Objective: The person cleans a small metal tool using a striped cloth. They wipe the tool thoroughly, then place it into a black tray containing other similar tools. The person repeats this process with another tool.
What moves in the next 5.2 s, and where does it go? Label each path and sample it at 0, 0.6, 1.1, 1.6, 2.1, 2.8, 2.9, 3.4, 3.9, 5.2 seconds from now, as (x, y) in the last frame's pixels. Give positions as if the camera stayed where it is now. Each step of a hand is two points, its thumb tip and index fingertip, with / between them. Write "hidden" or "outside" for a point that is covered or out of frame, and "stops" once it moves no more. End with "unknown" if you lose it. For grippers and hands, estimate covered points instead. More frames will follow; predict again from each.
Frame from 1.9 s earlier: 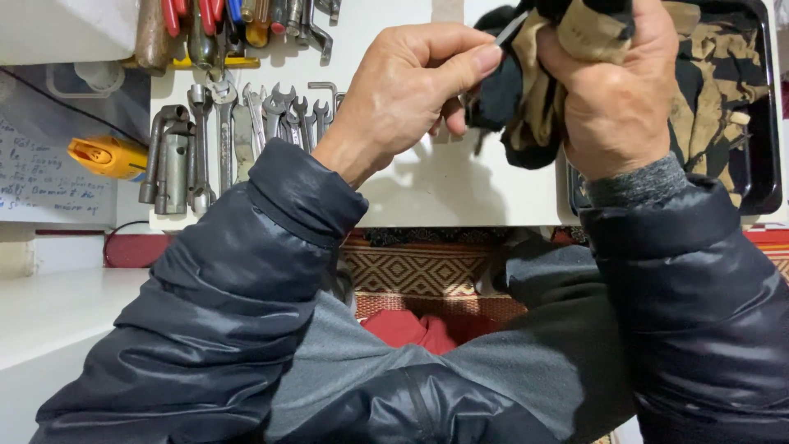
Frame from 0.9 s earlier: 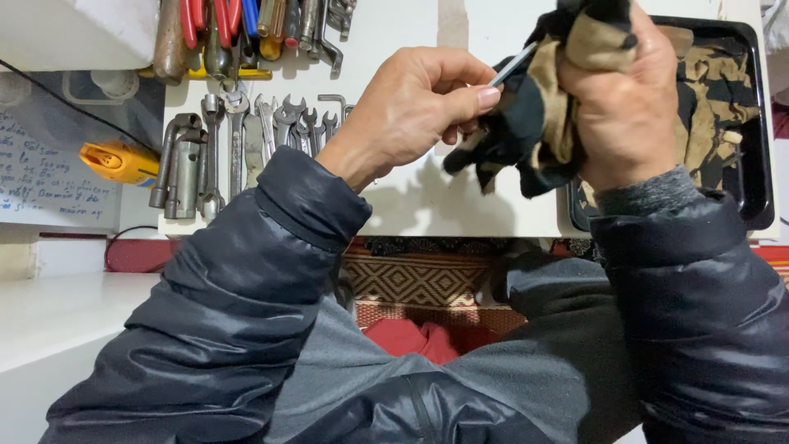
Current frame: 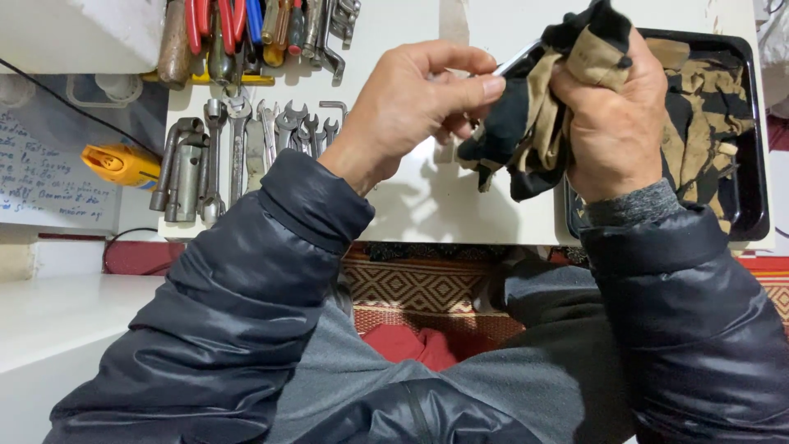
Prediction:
silver hex key: (510, 64) (469, 77) (480, 32) (553, 10) outside (509, 98) (511, 98) outside (595, 3) outside
black and tan striped cloth: (542, 105) (532, 118) (516, 123) (530, 84) (550, 82) (547, 79) (548, 78) (535, 88) (540, 83) (546, 72)
left hand: (493, 89)/(499, 72) (503, 85)/(514, 42) (482, 67)/(486, 52) (491, 100)/(518, 82) (500, 103)/(516, 99) (499, 104)/(496, 104) (502, 107)/(498, 107) (498, 96)/(517, 99) (491, 112)/(517, 105) (523, 117)/(527, 115)
right hand: (560, 77)/(562, 43) (539, 98)/(539, 62) (523, 112)/(546, 95) (525, 74)/(547, 41) (572, 54)/(581, 25) (563, 52)/(558, 46) (569, 51)/(563, 45) (544, 56)/(552, 28) (555, 57)/(552, 53) (558, 57)/(576, 38)

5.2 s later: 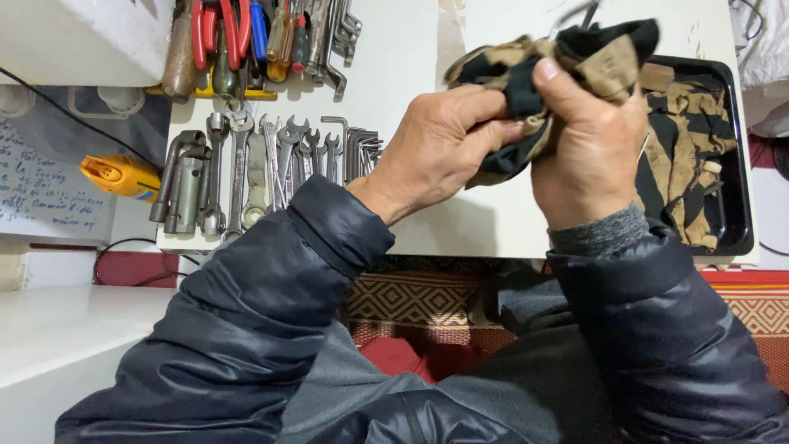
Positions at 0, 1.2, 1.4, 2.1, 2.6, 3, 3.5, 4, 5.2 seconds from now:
silver hex key: (567, 17) (528, 104) (528, 109) (537, 113) (566, 35) (525, 103) (531, 104) (529, 90) (500, 104)
black and tan striped cloth: (536, 86) (557, 87) (557, 86) (555, 88) (543, 103) (560, 97) (565, 99) (579, 84) (539, 130)
left hand: (515, 129)/(519, 127) (514, 128)/(515, 140) (515, 132)/(518, 137) (521, 147)/(518, 153) (499, 110)/(511, 126) (511, 122)/(527, 131) (512, 132)/(530, 128) (496, 146)/(514, 131) (484, 125)/(489, 138)
right hand: (548, 73)/(565, 55) (575, 57)/(589, 47) (574, 61)/(578, 48) (576, 64)/(579, 53) (538, 81)/(544, 61) (571, 72)/(580, 57) (571, 87)/(598, 54) (590, 71)/(624, 40) (553, 101)/(559, 73)

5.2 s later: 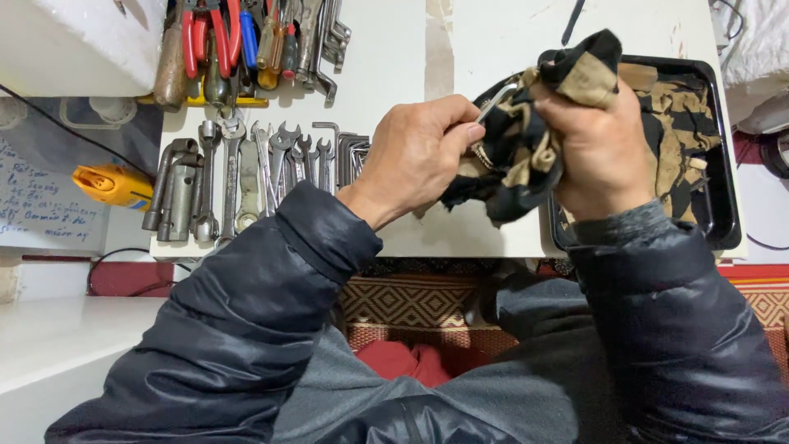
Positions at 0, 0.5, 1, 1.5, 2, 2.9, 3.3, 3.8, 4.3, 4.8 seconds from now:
silver hex key: (491, 105) (492, 97) (487, 99) (490, 102) (470, 71) (491, 107) (479, 93) (503, 112) (517, 61) (514, 98)
black and tan striped cloth: (530, 130) (551, 95) (526, 125) (521, 116) (540, 122) (523, 127) (536, 119) (529, 100) (517, 112) (558, 89)
left hand: (475, 126)/(480, 138) (477, 124)/(484, 135) (473, 125)/(480, 135) (477, 132)/(485, 141) (464, 101)/(473, 114) (481, 132)/(498, 122) (474, 108)/(492, 112) (495, 127)/(505, 145) (479, 125)/(498, 135) (501, 135)/(507, 151)
right hand: (543, 101)/(548, 73) (548, 93)/(568, 54) (555, 92)/(551, 73) (517, 97)/(530, 71) (551, 94)/(565, 81) (528, 108)/(534, 91) (547, 86)/(557, 81) (536, 83)/(552, 56) (513, 95)/(528, 72) (545, 77)/(592, 40)

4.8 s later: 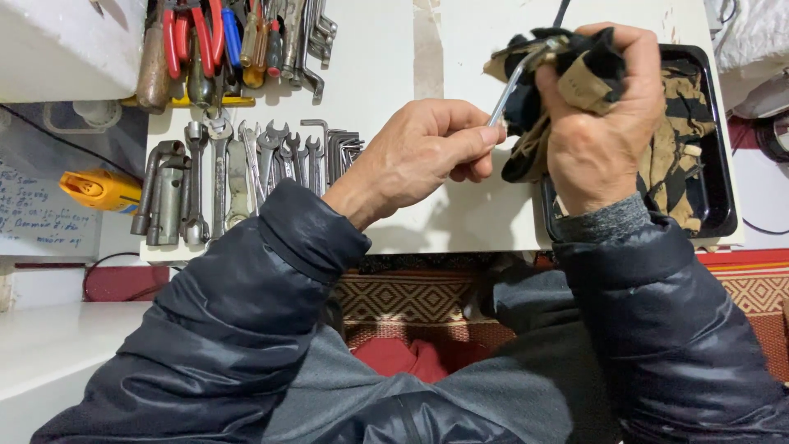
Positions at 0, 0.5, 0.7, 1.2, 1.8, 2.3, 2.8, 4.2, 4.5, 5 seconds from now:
silver hex key: (504, 99) (487, 112) (491, 117) (493, 109) (492, 107) (492, 108) (482, 81) (517, 97) (528, 63) (522, 90)
black and tan striped cloth: (549, 89) (510, 89) (514, 92) (519, 94) (529, 107) (522, 107) (536, 116) (543, 103) (522, 108) (543, 112)
left hand: (492, 135)/(499, 151) (489, 154)/(487, 172) (491, 155)/(485, 176) (497, 150)/(493, 168) (489, 151)/(490, 164) (487, 160)/(486, 175) (480, 123)/(490, 132) (496, 133)/(505, 157) (491, 121)/(498, 142) (491, 124)/(503, 149)
right hand: (536, 76)/(581, 39) (522, 95)/(515, 68) (521, 88)/(516, 70) (517, 88)/(525, 62) (545, 75)/(553, 65) (528, 77)/(533, 65) (552, 79)/(553, 61) (555, 67)/(552, 54) (522, 83)/(525, 68) (554, 72)/(557, 62)

